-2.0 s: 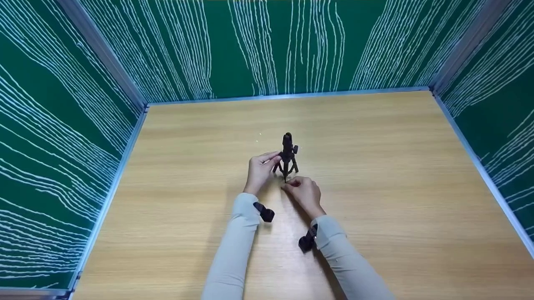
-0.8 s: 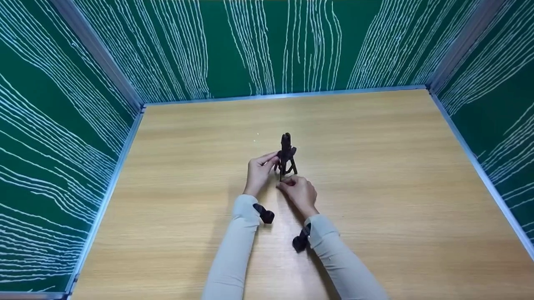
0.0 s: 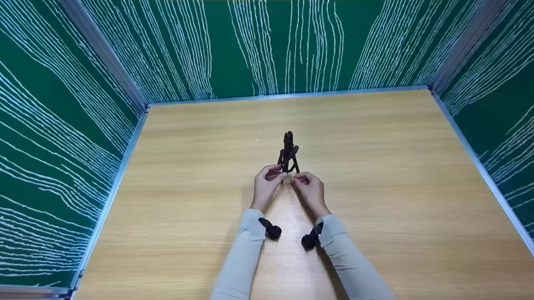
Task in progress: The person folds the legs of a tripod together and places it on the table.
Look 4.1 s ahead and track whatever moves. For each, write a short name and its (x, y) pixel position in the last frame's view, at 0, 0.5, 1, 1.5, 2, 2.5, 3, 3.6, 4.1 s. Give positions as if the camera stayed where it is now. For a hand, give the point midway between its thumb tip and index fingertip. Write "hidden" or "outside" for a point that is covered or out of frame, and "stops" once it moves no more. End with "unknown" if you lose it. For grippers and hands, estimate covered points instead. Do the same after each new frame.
right hand: (304, 177) (313, 169) (309, 166) stops

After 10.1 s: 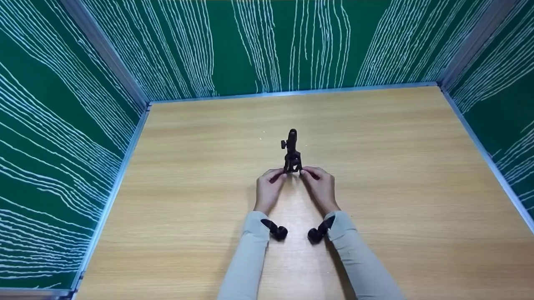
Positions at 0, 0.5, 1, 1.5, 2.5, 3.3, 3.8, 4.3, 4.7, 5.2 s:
left hand: (297, 170) (297, 170) (297, 170) (297, 170) (297, 170) (295, 171) (289, 146) (300, 130) (306, 131) (306, 131)

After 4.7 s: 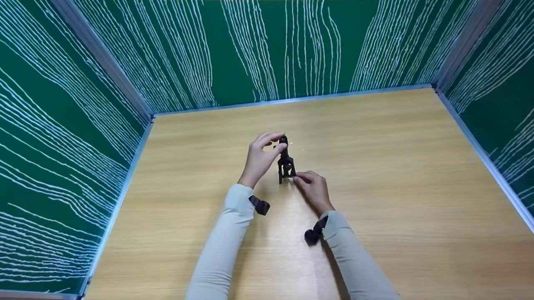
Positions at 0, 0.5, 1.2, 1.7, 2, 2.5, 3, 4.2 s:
small black tripod: (285, 159) (288, 159) (287, 156) (282, 162) (280, 166) (280, 171) (282, 174) (285, 169)
left hand: (296, 137) (297, 137) (286, 134) (269, 142) (262, 150) (262, 162) (264, 169) (267, 165)
right hand: (305, 175) (308, 172) (316, 167) (317, 167) (316, 168) (318, 167) (319, 166) (322, 158)

